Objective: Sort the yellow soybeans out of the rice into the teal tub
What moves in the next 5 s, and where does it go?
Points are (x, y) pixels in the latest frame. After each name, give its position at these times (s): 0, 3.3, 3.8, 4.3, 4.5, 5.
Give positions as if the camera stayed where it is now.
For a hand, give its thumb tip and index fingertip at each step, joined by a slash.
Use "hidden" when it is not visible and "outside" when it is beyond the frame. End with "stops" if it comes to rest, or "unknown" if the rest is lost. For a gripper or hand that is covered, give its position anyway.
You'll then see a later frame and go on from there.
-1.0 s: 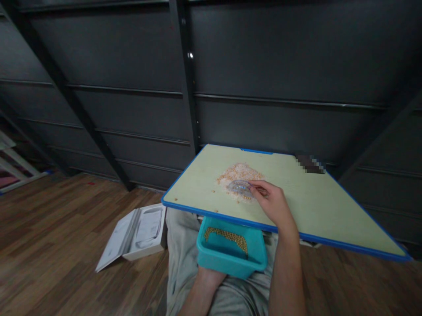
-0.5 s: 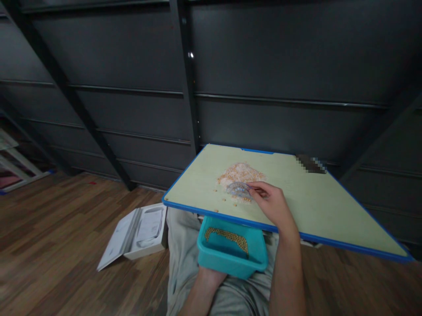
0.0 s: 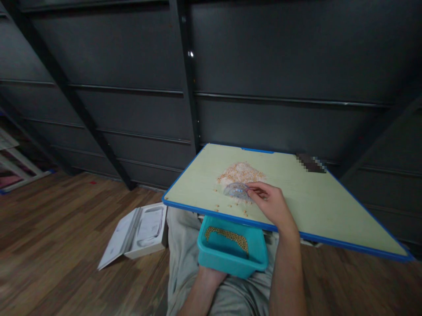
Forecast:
clear plastic protractor: (237, 190) (240, 200) (244, 202) (248, 199) (250, 202) (257, 203)
right hand: (249, 191)/(244, 188) (248, 193)/(242, 191) (253, 193)/(245, 192) (259, 189)/(252, 189) (258, 191)/(251, 192) (263, 188)/(258, 190)

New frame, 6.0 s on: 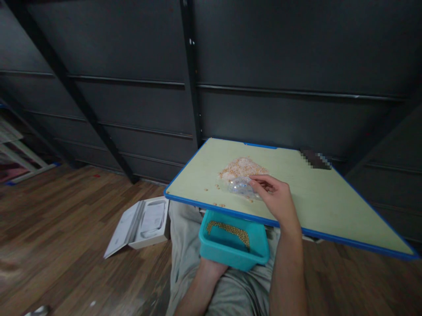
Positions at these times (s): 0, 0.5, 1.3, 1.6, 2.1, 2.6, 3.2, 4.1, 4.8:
clear plastic protractor: (242, 186) (239, 194) (240, 187) (236, 191) (234, 193) (235, 193) (239, 186) (244, 187) (242, 191)
left hand: (218, 221)/(231, 212) (214, 221)/(225, 209) (210, 222)/(224, 212) (211, 221)/(224, 210) (211, 218)/(226, 206) (211, 218)/(223, 207) (209, 222)/(224, 213) (211, 222)/(227, 212) (213, 220)/(228, 211)
right hand: (251, 183)/(249, 181) (247, 187)/(243, 186) (249, 184)/(246, 181) (245, 187)/(242, 185) (244, 186)/(241, 185) (244, 187)/(241, 186) (247, 183)/(245, 180) (254, 187)/(255, 184) (252, 190)/(252, 187)

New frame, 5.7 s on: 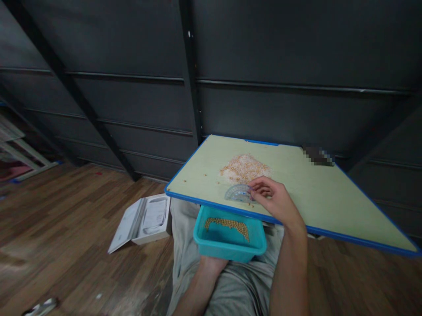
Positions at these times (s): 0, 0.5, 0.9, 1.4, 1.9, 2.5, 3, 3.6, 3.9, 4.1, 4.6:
clear plastic protractor: (239, 194) (237, 198) (236, 198) (241, 188) (245, 178) (259, 171) (299, 192) (267, 192) (257, 188) (253, 184) (256, 178)
right hand: (251, 193)/(249, 189) (249, 198)/(246, 194) (248, 199)/(244, 194) (252, 188)/(248, 184) (258, 179)/(254, 175) (273, 175)/(270, 169) (313, 191)/(312, 189) (280, 193)/(275, 191) (271, 186)/(264, 185) (267, 184)/(260, 180) (270, 180)/(264, 176)

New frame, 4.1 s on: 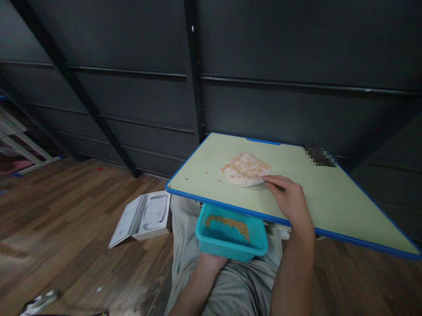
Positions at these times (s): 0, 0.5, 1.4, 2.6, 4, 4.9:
clear plastic protractor: (254, 183) (257, 177) (246, 183) (252, 179) (253, 194) (260, 197)
right hand: (269, 183)/(262, 179) (272, 180)/(266, 175) (256, 187)/(249, 183) (261, 179)/(256, 174) (264, 194)/(259, 192) (270, 197)/(265, 196)

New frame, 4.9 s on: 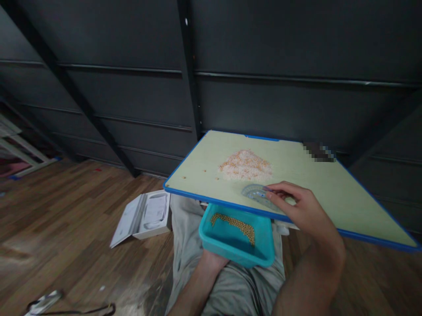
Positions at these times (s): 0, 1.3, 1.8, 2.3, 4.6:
teal plastic tub: (237, 234) hidden hidden (204, 223) (199, 222)
clear plastic protractor: (258, 194) (222, 184) (220, 183) (207, 177) (211, 173)
right hand: (268, 194)/(263, 193) (233, 181)/(228, 180) (230, 183)/(225, 182) (217, 178)/(212, 178) (227, 175)/(223, 175)

